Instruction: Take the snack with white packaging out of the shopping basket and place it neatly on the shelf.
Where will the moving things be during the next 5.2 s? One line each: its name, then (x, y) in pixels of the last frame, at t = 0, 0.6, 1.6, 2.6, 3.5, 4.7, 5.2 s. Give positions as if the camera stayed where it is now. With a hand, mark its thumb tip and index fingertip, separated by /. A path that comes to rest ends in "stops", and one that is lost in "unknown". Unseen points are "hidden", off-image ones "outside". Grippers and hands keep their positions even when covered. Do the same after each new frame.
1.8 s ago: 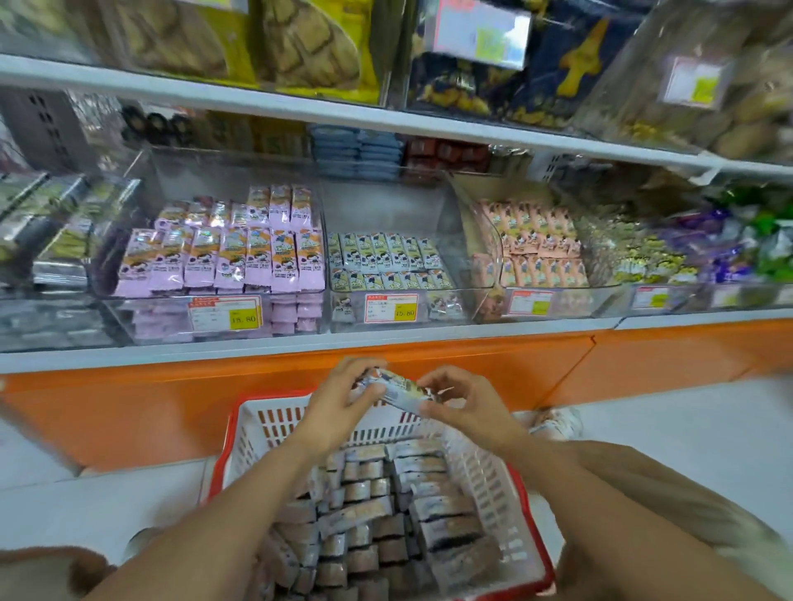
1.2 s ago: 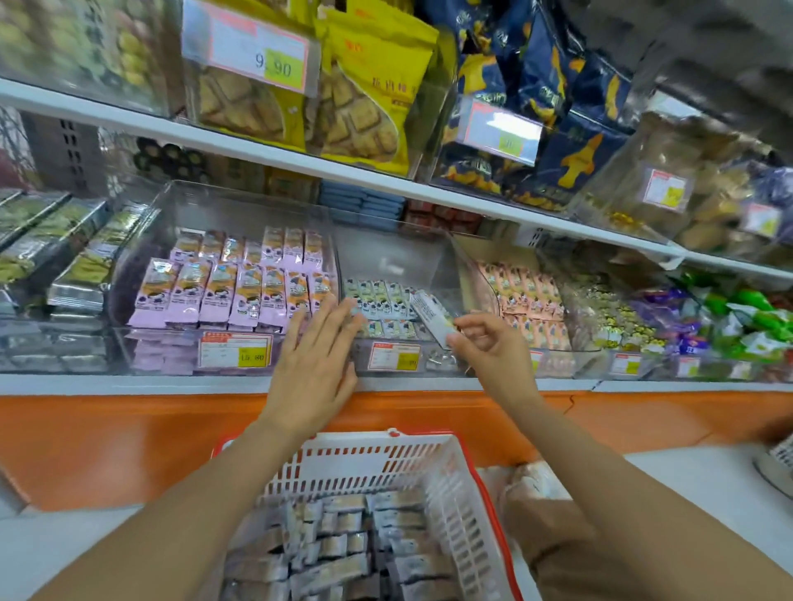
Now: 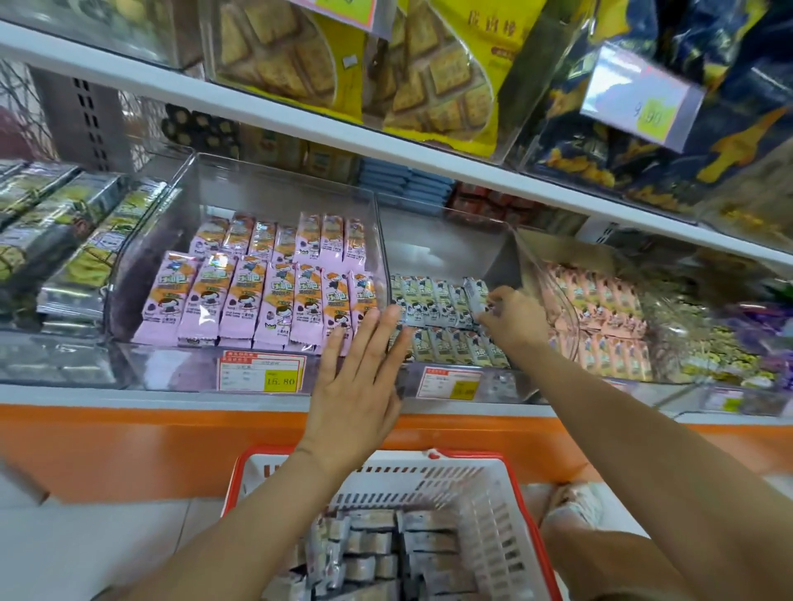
white snack packet: (477, 297) (491, 305) stops
white snack packet: hidden hidden (446, 566) (505, 325) (462, 299) (474, 301) (474, 301)
left hand: (388, 379)/(399, 320) (373, 513)/(402, 449) (356, 524)/(369, 464) (395, 405)/(406, 337) (383, 382)/(410, 333) (340, 512)/(356, 454) (343, 513)/(357, 458)
right hand: (480, 313)/(493, 299) (448, 468)/(444, 463) (447, 551)/(436, 522) (519, 343)/(522, 330) (464, 304)/(470, 295) (427, 584)/(420, 554) (429, 558)/(430, 541)

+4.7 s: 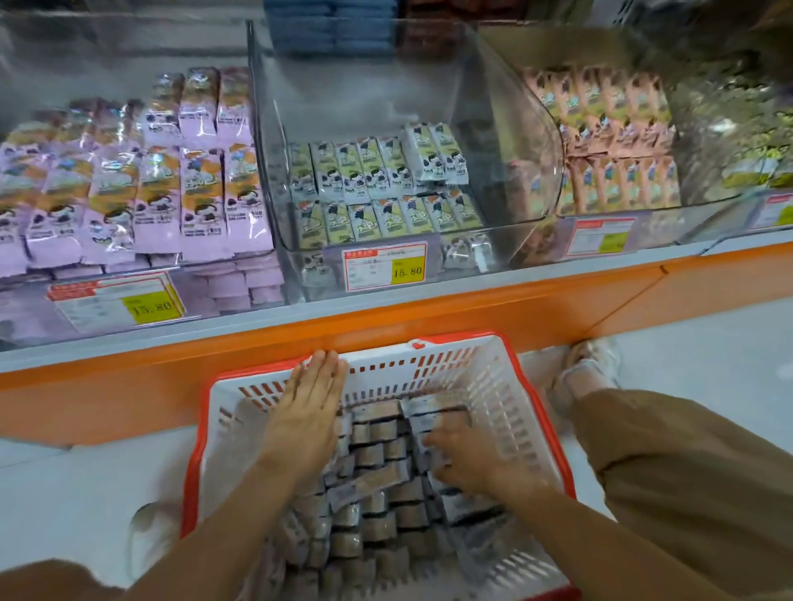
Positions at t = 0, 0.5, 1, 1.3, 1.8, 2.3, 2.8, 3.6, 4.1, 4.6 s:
white snack packet: hidden (439, 437) (431, 355) (453, 185) (406, 128) (386, 152) (397, 157) stops
white snack packet: hidden hidden hidden hidden hidden hidden hidden hidden (467, 460) (436, 274)
left hand: (327, 418)/(333, 360) (331, 417)/(336, 364) (322, 369)/(326, 301) (307, 298)/(297, 206) (316, 286)/(309, 208) (310, 284)/(313, 206) (349, 349)/(361, 288) (338, 430)/(345, 364) (346, 411)/(356, 353) (302, 312)/(298, 220)
right hand: (433, 461)/(426, 435) (431, 440)/(432, 424) (463, 350)/(456, 337) (488, 190)/(490, 168) (409, 125)/(416, 114) (389, 172)/(402, 153) (404, 259)/(396, 249) (449, 522)/(436, 492) (465, 460)/(452, 437) (492, 282)/(478, 259)

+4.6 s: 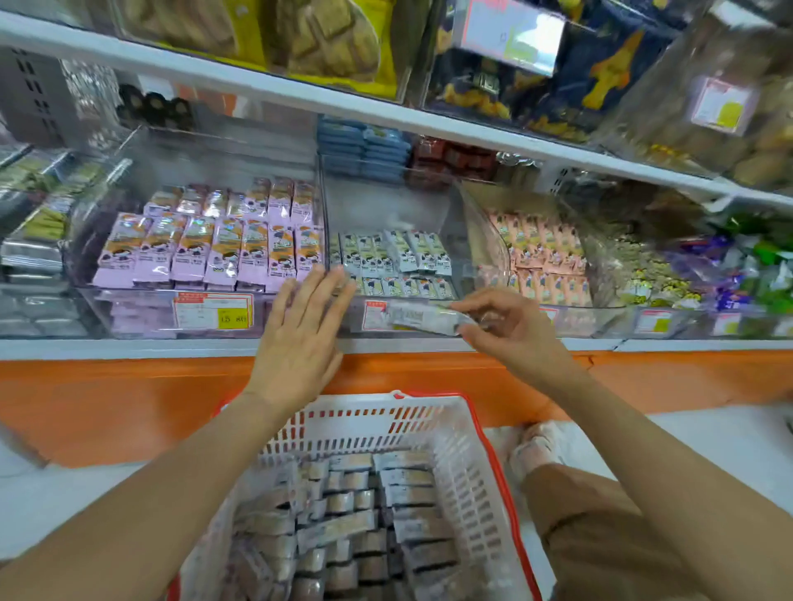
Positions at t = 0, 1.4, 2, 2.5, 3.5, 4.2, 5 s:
white snack packet: (428, 318) (385, 245) stops
white snack packet: hidden hidden hidden hidden (407, 433) (387, 234) (374, 244)
left hand: (327, 341)/(342, 277) (328, 322)/(340, 277) (337, 419)/(359, 363) (334, 444)/(343, 388) (344, 403)/(370, 359) (316, 337)/(334, 271) (314, 326)/(334, 276)
right hand: (461, 328)/(453, 311) (376, 263)/(387, 241) (401, 367)/(396, 363) (396, 528)/(390, 504) (421, 419)/(412, 409) (382, 233)/(394, 225) (361, 259)/(370, 238)

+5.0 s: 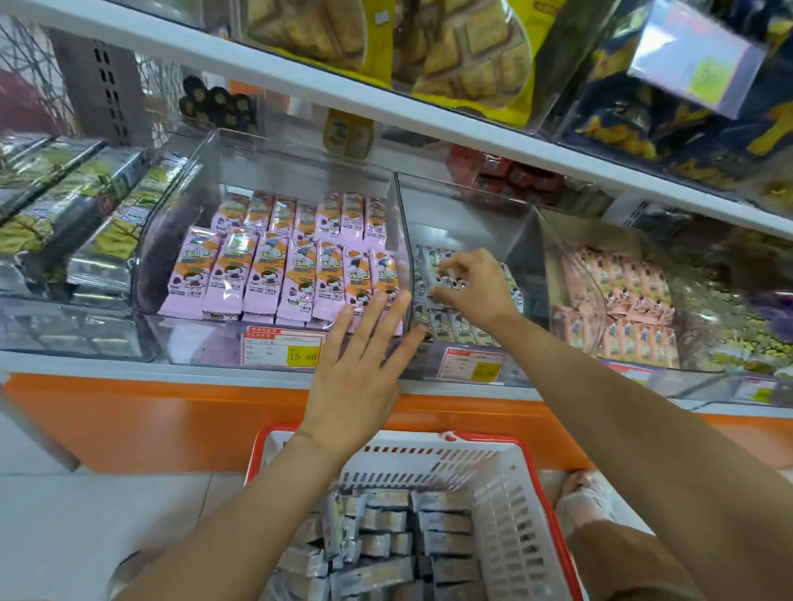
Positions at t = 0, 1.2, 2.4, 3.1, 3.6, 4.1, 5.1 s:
white snack packet: (373, 575) (370, 576) (457, 473) (505, 326) (428, 255) (424, 264) (424, 269)
left hand: (380, 365)/(411, 314) (355, 487)/(371, 435) (454, 475)/(459, 453) (404, 386)/(420, 318) (382, 382)/(409, 315) (388, 374)/(411, 319) (340, 505)/(361, 431)
right hand: (430, 289)/(440, 267) (406, 560)/(401, 534) (461, 460)/(466, 432) (512, 358)/(527, 338) (423, 264)/(435, 256) (409, 268)/(421, 265) (418, 507)/(416, 499)

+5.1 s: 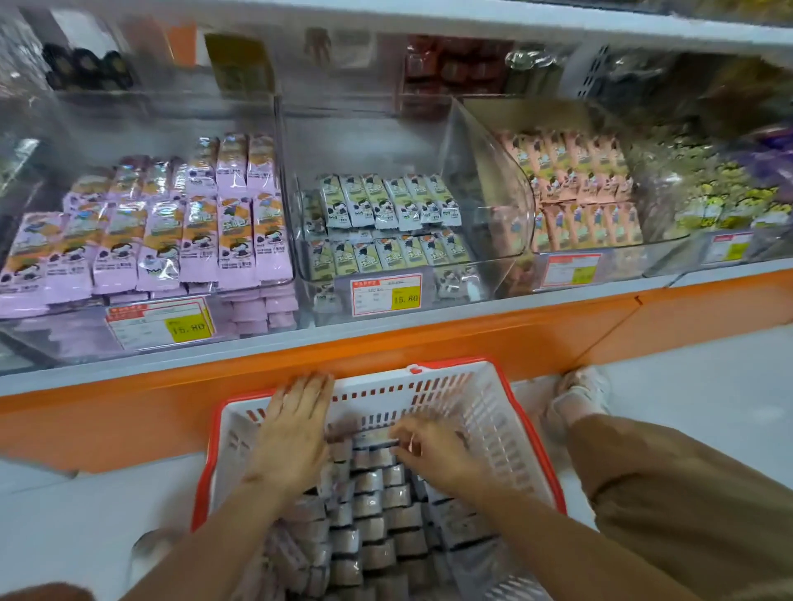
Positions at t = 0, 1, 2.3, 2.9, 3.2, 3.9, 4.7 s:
white snack packet: hidden (378, 456) (365, 272) (321, 190) (326, 191) (309, 205) (309, 205)
left hand: (314, 457)/(321, 384) (305, 451)/(319, 383) (297, 331)/(298, 295) (291, 324)/(274, 242) (286, 316)/(275, 241) (320, 358)/(317, 310) (312, 445)/(322, 384)
right hand: (391, 443)/(390, 435) (378, 460)/(383, 443) (387, 312)/(394, 284) (313, 199)/(316, 188) (320, 205)/(315, 204) (371, 261)/(361, 266) (375, 473)/(371, 456)

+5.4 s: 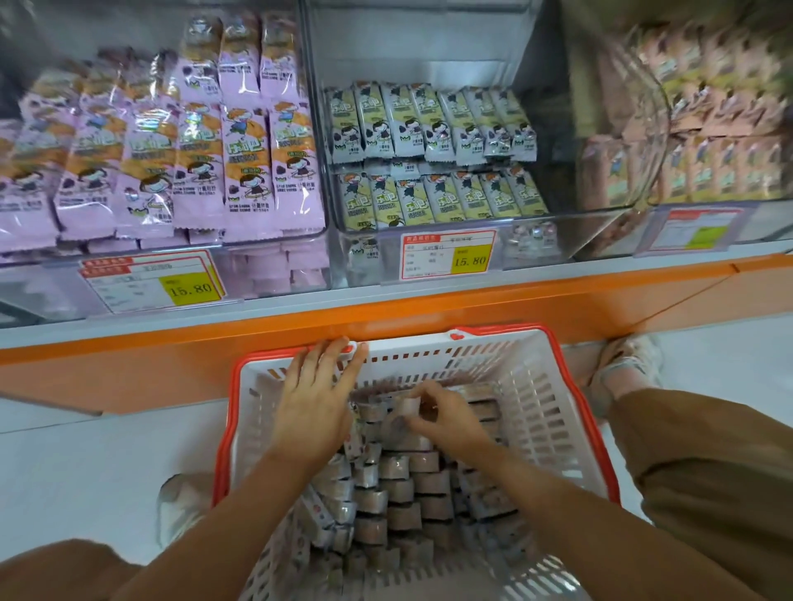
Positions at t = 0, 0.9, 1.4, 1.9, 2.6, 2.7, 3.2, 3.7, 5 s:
white snack packet: (404, 415) (441, 353) (574, 130) (528, 183) stops
white snack packet: hidden hidden hidden hidden hidden hidden hidden (357, 427) (449, 373)
left hand: (339, 412)/(356, 348) (437, 359)/(447, 358) (388, 309)/(406, 213) (375, 311)/(399, 212) (377, 352)/(388, 285) (371, 382)/(384, 324) (334, 409)/(343, 345) (320, 403)/(348, 345) (470, 392)/(449, 381)
right hand: (404, 413)/(408, 401) (462, 404)/(470, 357) (594, 166)/(610, 124) (541, 198)/(547, 192) (478, 260)/(474, 255) (446, 314)/(442, 314) (400, 418)/(397, 405) (344, 449)/(359, 430) (461, 436)/(475, 389)

